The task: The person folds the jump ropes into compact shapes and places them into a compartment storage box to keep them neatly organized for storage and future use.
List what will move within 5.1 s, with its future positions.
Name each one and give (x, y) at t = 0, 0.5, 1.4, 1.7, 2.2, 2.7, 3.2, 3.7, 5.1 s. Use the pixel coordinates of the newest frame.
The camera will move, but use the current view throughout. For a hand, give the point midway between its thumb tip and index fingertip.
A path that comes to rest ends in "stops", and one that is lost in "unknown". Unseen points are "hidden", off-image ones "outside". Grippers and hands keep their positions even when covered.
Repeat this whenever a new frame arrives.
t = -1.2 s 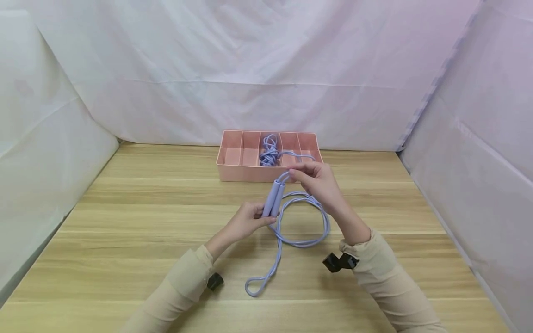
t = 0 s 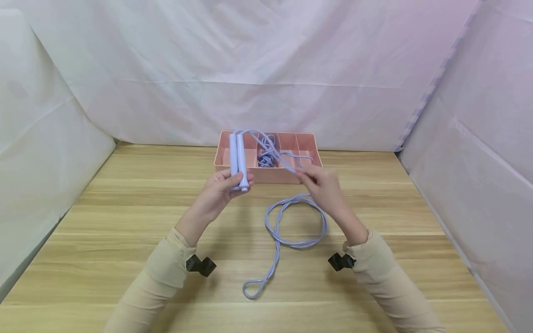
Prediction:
light blue jump rope: (238, 162) (263, 198) (277, 206) (272, 203) (265, 201) (246, 180) (234, 170) (222, 165) (285, 228)
left hand: (247, 174) (259, 213) (261, 216) (256, 209) (254, 205) (239, 192) (228, 180) (219, 182) (269, 228)
right hand: (294, 176) (268, 217) (261, 200) (261, 199) (256, 201) (269, 196) (281, 193) (283, 195) (274, 184)

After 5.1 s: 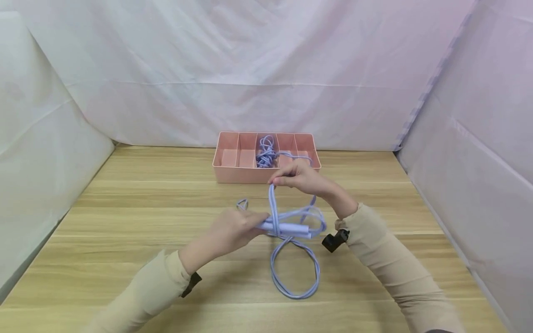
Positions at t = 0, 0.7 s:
light blue jump rope: (283, 228) (258, 173)
left hand: (268, 228) (253, 186)

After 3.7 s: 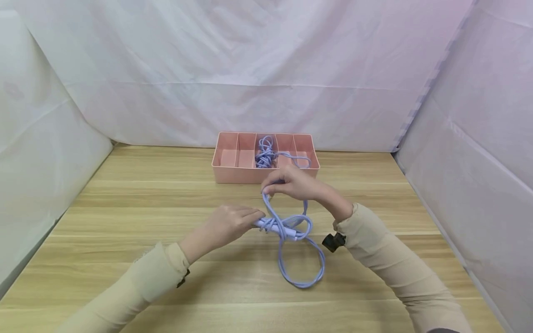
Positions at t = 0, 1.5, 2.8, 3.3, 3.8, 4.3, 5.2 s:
light blue jump rope: (279, 228) (226, 162) (241, 187) (271, 237) (278, 231) (258, 189) (224, 171)
left hand: (261, 223) (220, 174) (224, 200) (255, 232) (261, 227) (245, 196) (216, 183)
right hand: (263, 194) (255, 199) (265, 217) (281, 180) (273, 186) (267, 194) (255, 215)

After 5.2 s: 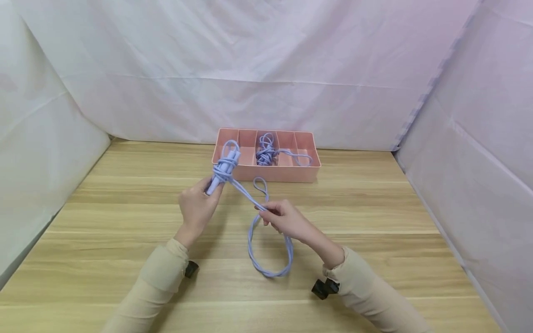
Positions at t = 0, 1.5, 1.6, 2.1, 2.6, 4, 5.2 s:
light blue jump rope: (225, 169) (260, 228) (264, 237) (276, 250) (264, 199) (222, 159) (265, 240)
left hand: (217, 181) (244, 231) (248, 236) (261, 247) (252, 206) (213, 171) (248, 232)
right hand: (257, 214) (282, 185) (283, 182) (277, 187) unknown

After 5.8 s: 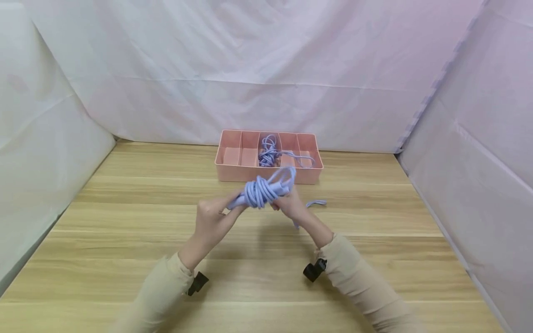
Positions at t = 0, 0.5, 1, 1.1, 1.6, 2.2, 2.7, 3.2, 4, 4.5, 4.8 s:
light blue jump rope: (261, 192) (250, 181) (229, 171) (227, 173) (221, 175) (256, 221) (264, 236) (254, 209) (231, 187) (233, 190) (247, 213)
left hand: (248, 199) (238, 191) (220, 182) (217, 183) (210, 187) (241, 227) (251, 238) (243, 215) (222, 199) (223, 204) (235, 222)
right hand: (264, 197) (256, 205) (265, 211) (269, 213) (279, 221) (285, 193) (274, 193) (258, 216) (269, 223) (273, 229) (277, 217)

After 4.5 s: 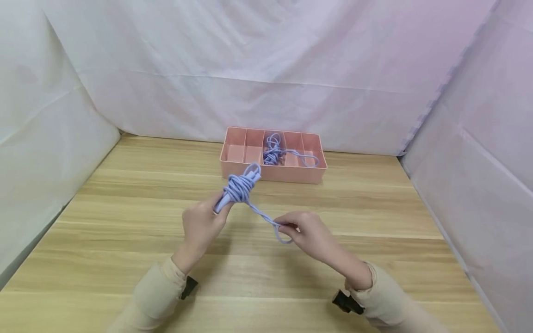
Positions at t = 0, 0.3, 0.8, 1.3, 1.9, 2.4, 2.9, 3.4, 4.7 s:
light blue jump rope: (239, 188) (253, 210) (265, 238) (256, 207) (245, 201) (256, 208) (257, 215) (256, 216) (262, 234)
left hand: (229, 201) (240, 219) (255, 245) (254, 226) (245, 218) (252, 226) (249, 232) (249, 234) (251, 247)
right hand: (278, 227) (283, 215) (280, 199) (279, 187) (270, 206) (276, 210) (278, 206) (276, 199) (285, 228)

